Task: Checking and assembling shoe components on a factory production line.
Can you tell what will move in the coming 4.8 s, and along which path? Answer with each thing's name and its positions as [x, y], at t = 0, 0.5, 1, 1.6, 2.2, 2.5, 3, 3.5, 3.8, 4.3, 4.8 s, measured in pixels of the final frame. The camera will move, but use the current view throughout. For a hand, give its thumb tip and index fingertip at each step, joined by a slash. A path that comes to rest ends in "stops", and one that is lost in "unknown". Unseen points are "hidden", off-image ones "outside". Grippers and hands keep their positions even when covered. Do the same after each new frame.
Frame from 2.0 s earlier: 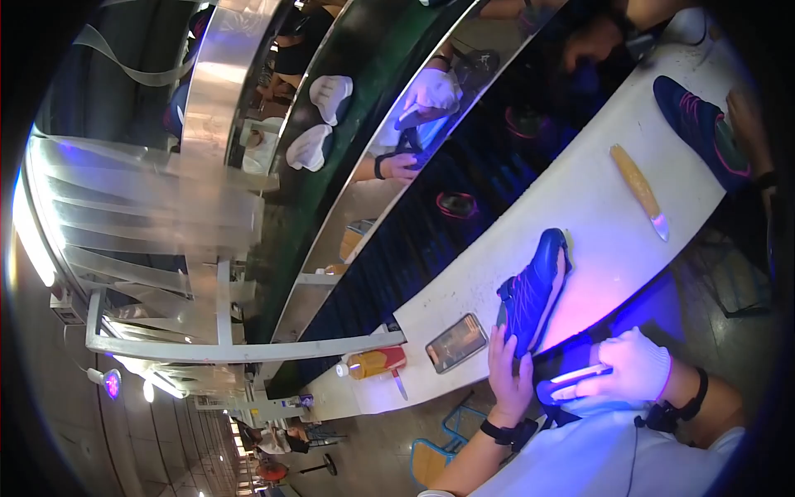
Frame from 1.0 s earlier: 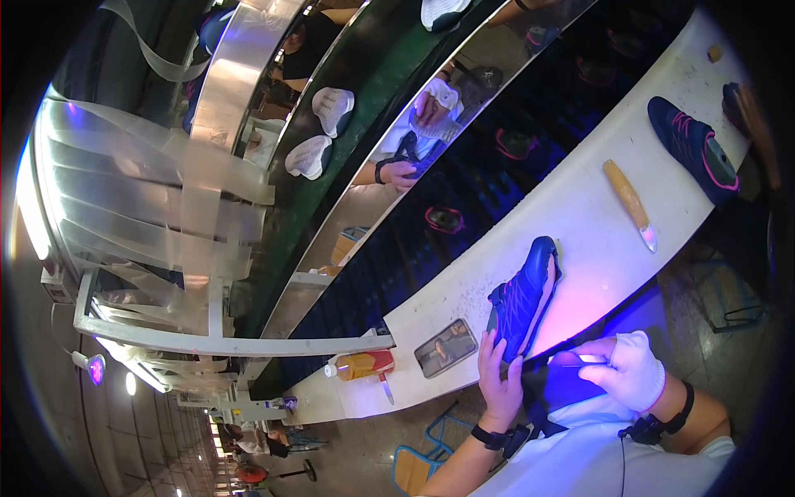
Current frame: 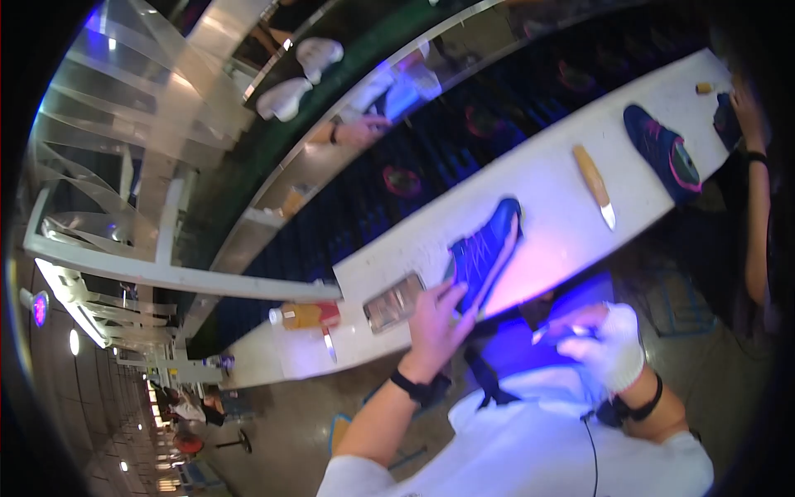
navy shoe upper with pink laces: [486, 255] [480, 250] [491, 241] [491, 281] [485, 306] [481, 306] [463, 304] [454, 315] [441, 323] [451, 325] [528, 285]
white and navy shoe sole: [565, 332] [594, 287] [576, 267] [531, 331] [499, 350] [497, 351] [463, 342] [446, 359] [441, 355] [460, 360] [543, 325]
left hand: [471, 310]/[460, 284] [479, 314]/[459, 288] [514, 207]/[484, 206] [487, 309]/[474, 303] [501, 373]/[470, 349] [474, 368]/[450, 331] [428, 340]/[436, 317] [467, 372]/[447, 333] [436, 375]/[425, 337] [443, 383]/[429, 319] [541, 335]/[519, 310]
right hand: [558, 347]/[566, 328] [609, 306]/[624, 287] [580, 286]/[588, 265] [539, 344]/[560, 314] [499, 372]/[527, 335] [493, 368]/[520, 339] [485, 347]/[497, 315] [488, 357]/[492, 325] [477, 336]/[487, 315] [486, 330]/[500, 314] [536, 368]/[536, 297]

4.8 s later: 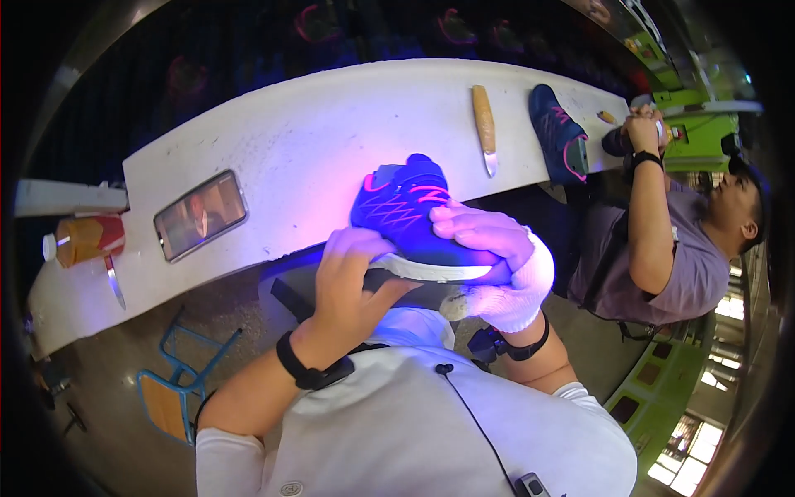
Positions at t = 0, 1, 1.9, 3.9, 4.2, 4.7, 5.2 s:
navy shoe upper with pink laces: [416, 217] [443, 197] [324, 152] hidden hidden hidden hidden
white and navy shoe sole: [432, 270] [447, 229] [408, 128] hidden hidden hidden hidden
navy shoe upper with pink laces: [186, 78] [186, 78] [186, 78] [186, 78] [147, 100] [130, 122] [345, 154]
left hand: [406, 278]/[389, 246] [421, 238]/[428, 204] [337, 198]/[318, 135] [168, 179]/[135, 142] [171, 106]/[141, 101] [164, 103]/[158, 107] [327, 160]/[333, 157]
right hand: [440, 324]/[455, 236] [465, 240]/[479, 229] [446, 62]/[432, 77] unknown

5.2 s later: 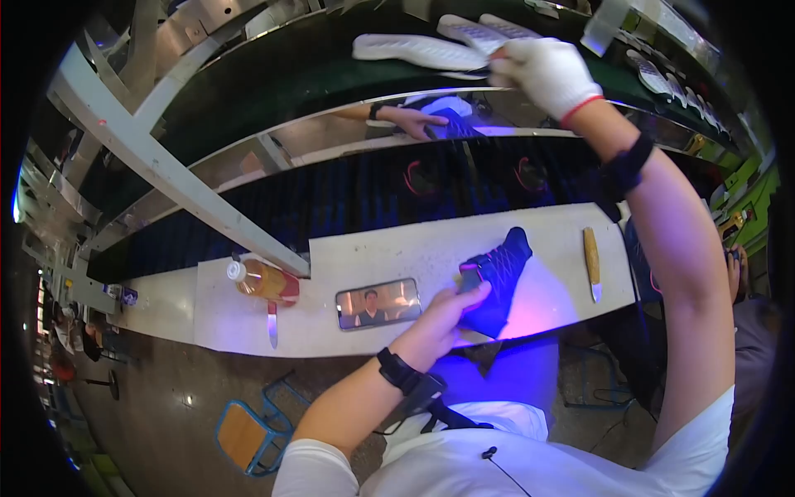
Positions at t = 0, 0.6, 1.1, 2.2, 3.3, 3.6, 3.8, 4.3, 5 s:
navy shoe upper with pink laces: [496, 283] [503, 269] [528, 310] [482, 329] [439, 340] [452, 338] [507, 326] [541, 325] [539, 322]
white and navy shoe sole: [478, 71] [578, 304] [531, 348] [464, 372] [444, 372] [457, 371] [498, 362] [547, 366] [554, 360]
left hand: [486, 286]/[486, 284] [527, 271]/[508, 256] [517, 342]/[525, 329] [472, 341]/[477, 329] [446, 376]/[417, 311] [447, 389]/[433, 313] [495, 374]/[501, 321] [533, 369]/[522, 347] [550, 373]/[534, 342]
right hand: [496, 63]/[497, 62] [609, 298]/[604, 286] [555, 354]/[569, 336] [491, 375]/[514, 352] [462, 369]/[475, 348] [463, 367]/[482, 350] [500, 365]/[534, 332] [540, 383]/[566, 333] [542, 377]/[567, 342]

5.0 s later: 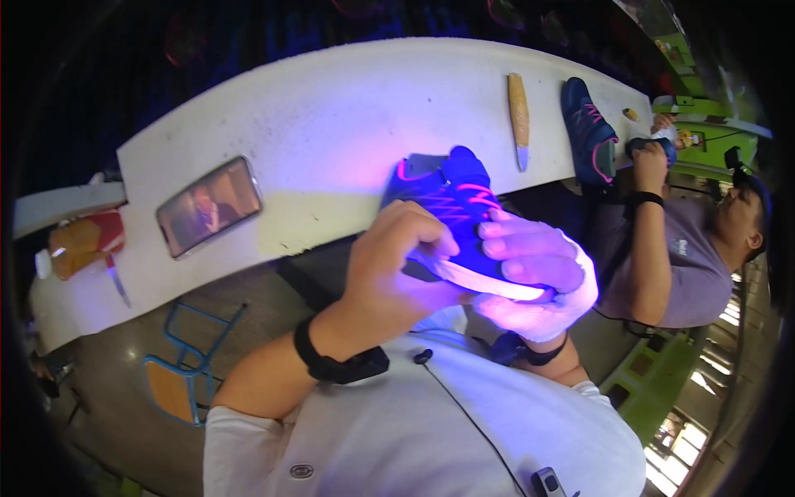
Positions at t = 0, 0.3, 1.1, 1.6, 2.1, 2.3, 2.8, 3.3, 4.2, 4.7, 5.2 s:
navy shoe upper with pink laces: [457, 217] [491, 206] [397, 214] [357, 191] [339, 173] [331, 174] [485, 189] [400, 245] hidden hidden hidden
white and navy shoe sole: [484, 282] [520, 244] [444, 209] [406, 176] [448, 132] [404, 128] [510, 166] [408, 297] hidden hidden hidden
navy shoe upper with pink laces: [184, 45] [184, 45] [184, 45] [184, 45] [184, 45] [184, 45] [184, 45] [184, 45] [184, 45] [136, 76] [444, 184]
left hand: [475, 292]/[451, 252] [476, 251]/[482, 222] [415, 268]/[408, 163] [390, 260]/[349, 153] [364, 216]/[323, 149] [368, 201]/[317, 150] [458, 247]/[423, 165] [405, 354]/[389, 237] [174, 98]/[150, 87] [169, 66]/[166, 67] [359, 163]/[360, 153]
right hand: [469, 313]/[509, 266] [545, 253]/[542, 224] [430, 298]/[446, 140] [394, 251]/[400, 144] [459, 73]/[437, 73] [396, 65]/[359, 75] [553, 173]/[483, 125] [421, 277]/[438, 194] unknown

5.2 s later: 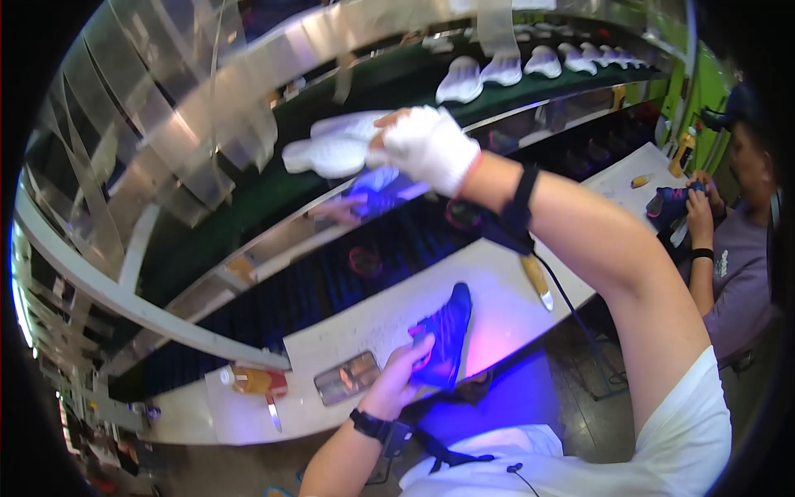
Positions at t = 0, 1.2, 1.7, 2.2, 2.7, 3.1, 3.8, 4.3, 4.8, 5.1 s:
navy shoe upper with pink laces: [443, 335] [435, 325] [457, 309] [453, 342] [461, 344] [447, 360] [452, 371] [447, 380] [419, 387] [411, 398]
white and navy shoe sole: [354, 127] [546, 286] [546, 284] [550, 289] [548, 292] [525, 332] [478, 405] [462, 432] [412, 434] [409, 442]
left hand: [425, 340]/[430, 335] [482, 307]/[463, 299] [489, 306]/[468, 291] [484, 357]/[461, 327] [486, 362]/[460, 330] [458, 378]/[438, 349] [470, 422]/[436, 405] [452, 428]/[438, 391] [427, 425]/[409, 391] [414, 439]/[394, 410]
right hand: [365, 165]/[358, 148] [564, 271]/[545, 262] [566, 269]/[548, 260] [568, 288]/[549, 274] [558, 302]/[546, 281] [534, 334]/[541, 323] [472, 404]/[490, 383] [464, 430]/[479, 409] [442, 411]/[450, 391] [440, 414]/[447, 384]

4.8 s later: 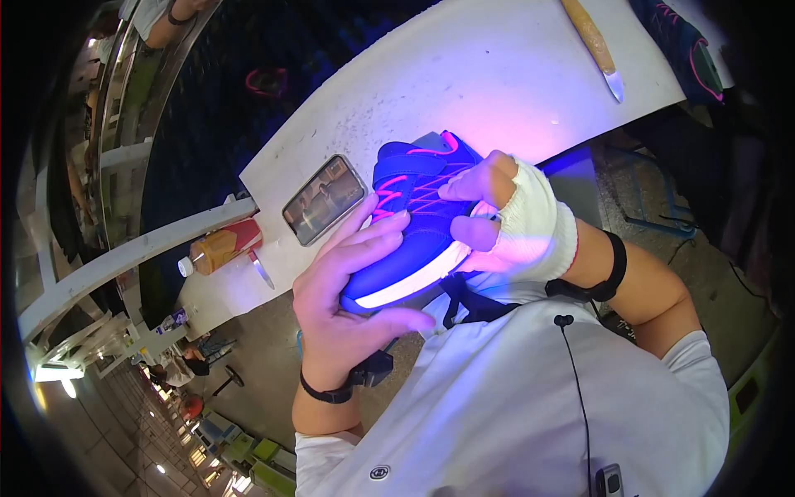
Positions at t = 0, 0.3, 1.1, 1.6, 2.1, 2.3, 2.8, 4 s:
navy shoe upper with pink laces: [412, 221] [404, 234] [509, 163] [521, 171] [560, 140] [400, 134] [374, 127] [437, 202]
white and navy shoe sole: [416, 278] [407, 287] [546, 218] [558, 234] [573, 181] [506, 123] [458, 85] [469, 264]
left hand: [425, 307]/[391, 240] [412, 308]/[377, 266] [499, 257]/[488, 186] [551, 240]/[511, 223] [512, 211]/[500, 164] [452, 199]/[417, 83] [404, 154]/[374, 100] [446, 326]/[428, 195]
right hand: [454, 258]/[465, 228] [451, 258]/[461, 211] [519, 262]/[544, 186] [535, 285]/[549, 196] [629, 168]/[625, 138] [612, 90]/[555, 94] outside/[406, 7] [493, 273]/[473, 153]

